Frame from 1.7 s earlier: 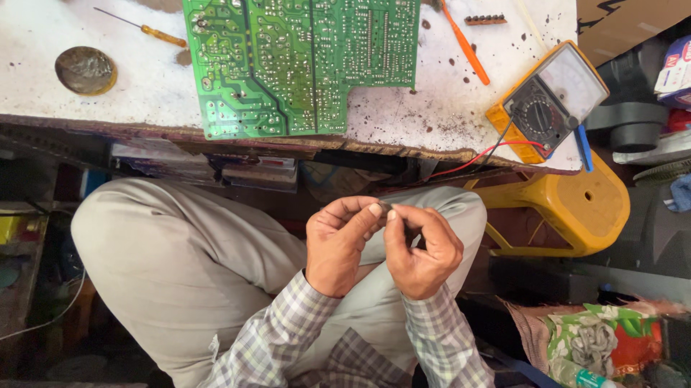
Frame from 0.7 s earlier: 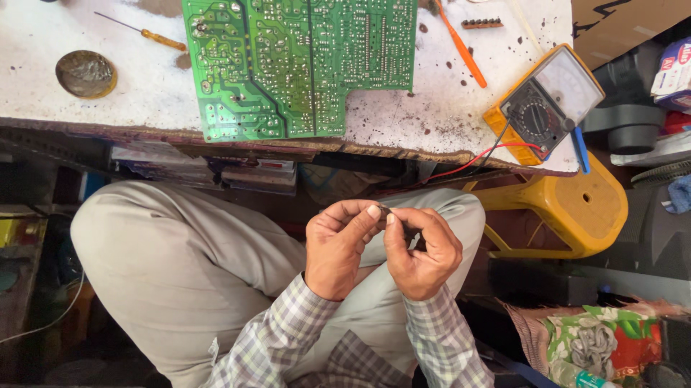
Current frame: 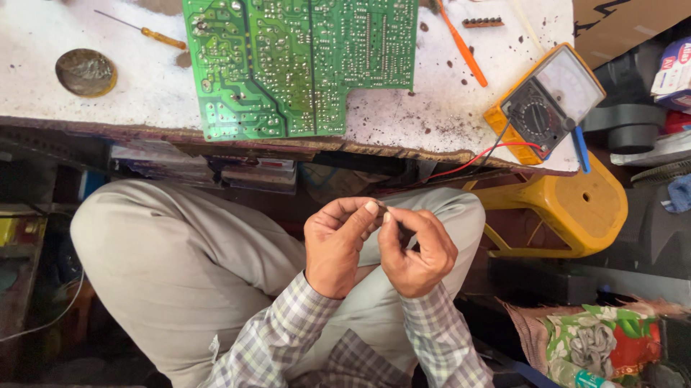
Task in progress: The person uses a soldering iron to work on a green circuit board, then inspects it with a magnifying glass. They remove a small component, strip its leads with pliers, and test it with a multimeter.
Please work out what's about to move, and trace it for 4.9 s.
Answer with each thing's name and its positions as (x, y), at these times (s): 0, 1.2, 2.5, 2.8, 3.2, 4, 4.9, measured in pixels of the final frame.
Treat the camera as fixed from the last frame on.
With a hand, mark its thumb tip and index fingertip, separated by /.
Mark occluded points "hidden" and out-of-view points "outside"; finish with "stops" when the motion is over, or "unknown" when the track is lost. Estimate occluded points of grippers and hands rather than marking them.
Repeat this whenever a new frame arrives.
small black electronic component: (380, 207) (378, 207) (385, 197) (452, 201) hidden hidden hidden
dark flat metal blade: (387, 212) (383, 210) (442, 41) stops
wooden tool drawer: hidden hidden hidden hidden hidden (260, 146) (207, 157)
left hand: (368, 209)/(374, 206) (366, 207)/(372, 206) (370, 202)/(374, 191) (438, 201)/(445, 196) (443, 212)/(454, 206) (287, 183)/(282, 181) (246, 177)/(244, 178)
right hand: (393, 212)/(399, 209) (389, 212)/(394, 209) (499, 119)/(492, 116) (459, 209)/(449, 203) (484, 209)/(470, 210) (264, 150)/(279, 127) (287, 171)/(276, 167)

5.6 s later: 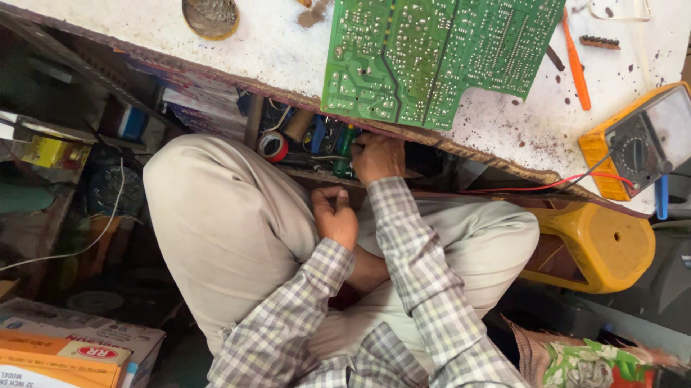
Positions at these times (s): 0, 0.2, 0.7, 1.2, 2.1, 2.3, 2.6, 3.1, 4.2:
small black electronic component: hidden hidden hidden (426, 201) (471, 243) (473, 245) (471, 245) (466, 249) (466, 249)
wooden tool drawer: (318, 145) (318, 145) (291, 114) hidden hidden hidden hidden hidden hidden
metal tweezers: hidden hidden (379, 162) (453, 262) (493, 261) (494, 262) (493, 261) (487, 265) (485, 265)
left hand: (344, 178)/(338, 177) (335, 177)/(329, 176) (306, 121)/(298, 121) (426, 190)/(428, 186) (467, 241)/(469, 235) (469, 244)/(471, 239) (467, 244)/(469, 239) (460, 246)/(463, 243) (462, 245)/(464, 243)
right hand: (346, 140)/(353, 135) (338, 134)/(351, 128) (385, 136)/(378, 136) (471, 261)/(458, 252) (486, 256)/(489, 248) (488, 258)/(492, 252) (488, 257)/(492, 251) (480, 255)/(481, 254) (480, 256)/(483, 252)

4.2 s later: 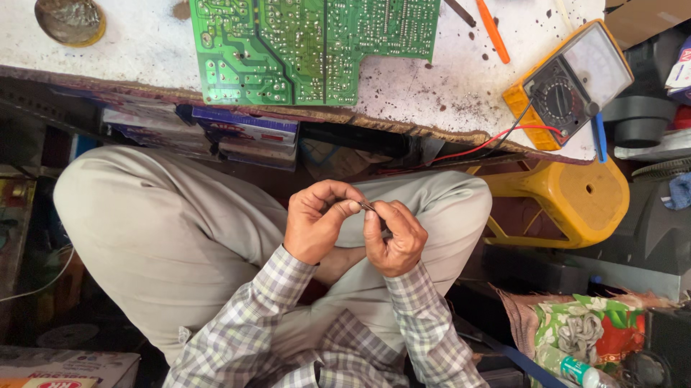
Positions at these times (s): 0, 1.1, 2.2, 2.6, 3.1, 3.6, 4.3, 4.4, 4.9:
metal tweezers: (377, 217) (378, 213) (376, 216) (370, 213) (393, 215) (374, 212) (369, 214) (369, 214) (379, 215)

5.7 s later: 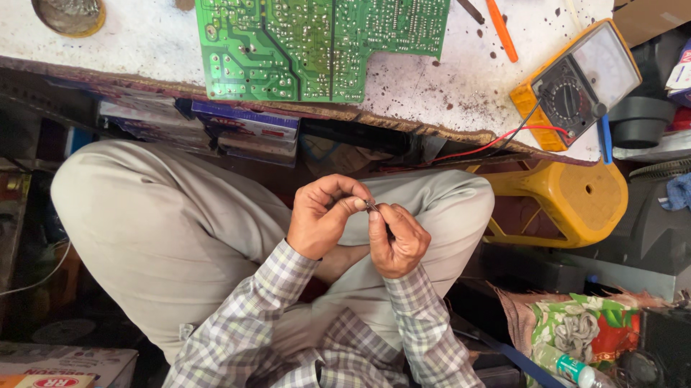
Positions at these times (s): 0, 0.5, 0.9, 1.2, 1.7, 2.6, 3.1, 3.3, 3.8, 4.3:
small black electronic component: (368, 203) (367, 198) (367, 188) (371, 196) (364, 198) hidden hidden hidden hidden hidden
metal tweezers: (382, 219) (389, 218) (380, 204) (377, 204) (373, 207) (534, 55) outside stops
red multimeter probe: hidden hidden hidden hidden hidden hidden hidden hidden (420, 157) (322, 166)
left hand: (360, 198)/(364, 196) (360, 195)/(362, 191) (362, 189)/(362, 183) (364, 195)/(365, 190) (360, 197)/(360, 194) (337, 175)/(339, 174) (341, 185)/(343, 181) (355, 182)/(358, 180) (355, 186)/(359, 185) (311, 146)/(315, 144)
right hand: (375, 209)/(376, 206) (380, 207)/(380, 202) (378, 209)/(366, 206) (372, 205)/(364, 202) (369, 205)/(369, 200) (513, 78)/(517, 69) outside (545, 150)/(530, 158) (401, 139)/(400, 132) (432, 173)/(399, 173)

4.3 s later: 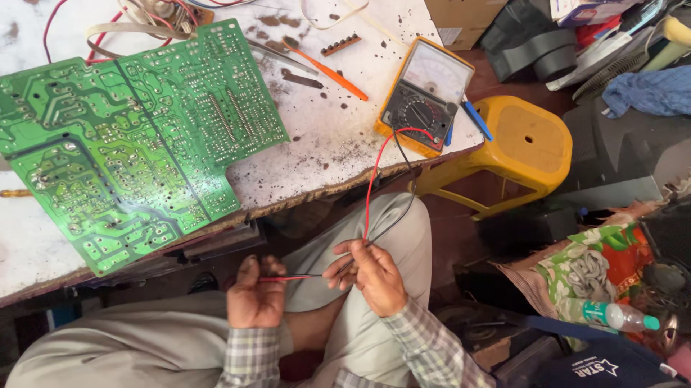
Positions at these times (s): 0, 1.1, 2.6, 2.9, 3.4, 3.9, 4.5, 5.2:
small black electronic component: hidden hidden hidden (331, 258) (317, 244) (310, 231) (326, 232) (348, 250)
red multimeter probe: (265, 279) hidden (361, 285) (354, 262) (328, 245) (322, 232) (330, 233) (352, 252)
black multimeter probe: hidden (303, 278) (393, 283) (385, 268) (359, 251) (353, 236) (368, 211) (360, 255)
left hand: (252, 259)/(255, 255) (375, 348)/(374, 345) (346, 280)/(340, 274) (323, 261)/(323, 255) (310, 244)/(311, 240) (302, 230)/(305, 227) (318, 229)/(320, 227) (340, 247)/(342, 246)
right hand: (359, 242)/(334, 252) (337, 261)/(316, 253) (375, 290)/(365, 276) (371, 272)/(364, 269) (344, 254)/(340, 255) (339, 240)/(335, 241) (364, 223)/(357, 201) (367, 258)/(360, 242)

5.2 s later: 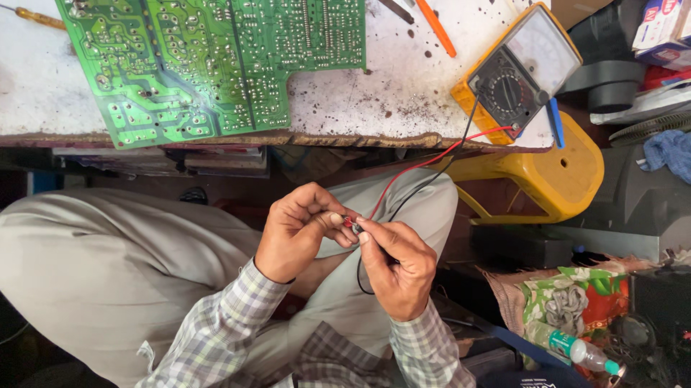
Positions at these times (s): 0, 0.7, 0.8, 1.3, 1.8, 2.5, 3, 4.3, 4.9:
small black electronic component: (344, 219) (341, 232) (341, 234) (339, 243) hidden hidden (337, 231) (345, 243) (349, 246)
red multimeter probe: (348, 222) (350, 231) (344, 236) (343, 247) (377, 252) (352, 234) (342, 236) (402, 223) (386, 272)
black multimeter probe: (357, 228) (365, 242) (360, 247) (362, 264) (391, 269) (371, 250) (363, 254) (351, 248) (354, 250)
left hand: (337, 212)/(340, 212) (339, 226)/(343, 225) (336, 228)/(341, 227) (332, 239)/(339, 238) (364, 244)/(365, 245) (342, 229)/(344, 227) (331, 228)/(336, 226) (339, 237)/(340, 235) (341, 240)/(344, 239)
right hand: (364, 234)/(362, 215) (370, 248)/(369, 231) (367, 253)/(367, 236) (367, 270)/(368, 254) (396, 274)/(394, 257) (376, 258)/(376, 238) (372, 262)/(368, 247) (392, 249)/(396, 225) (387, 277)/(383, 253)

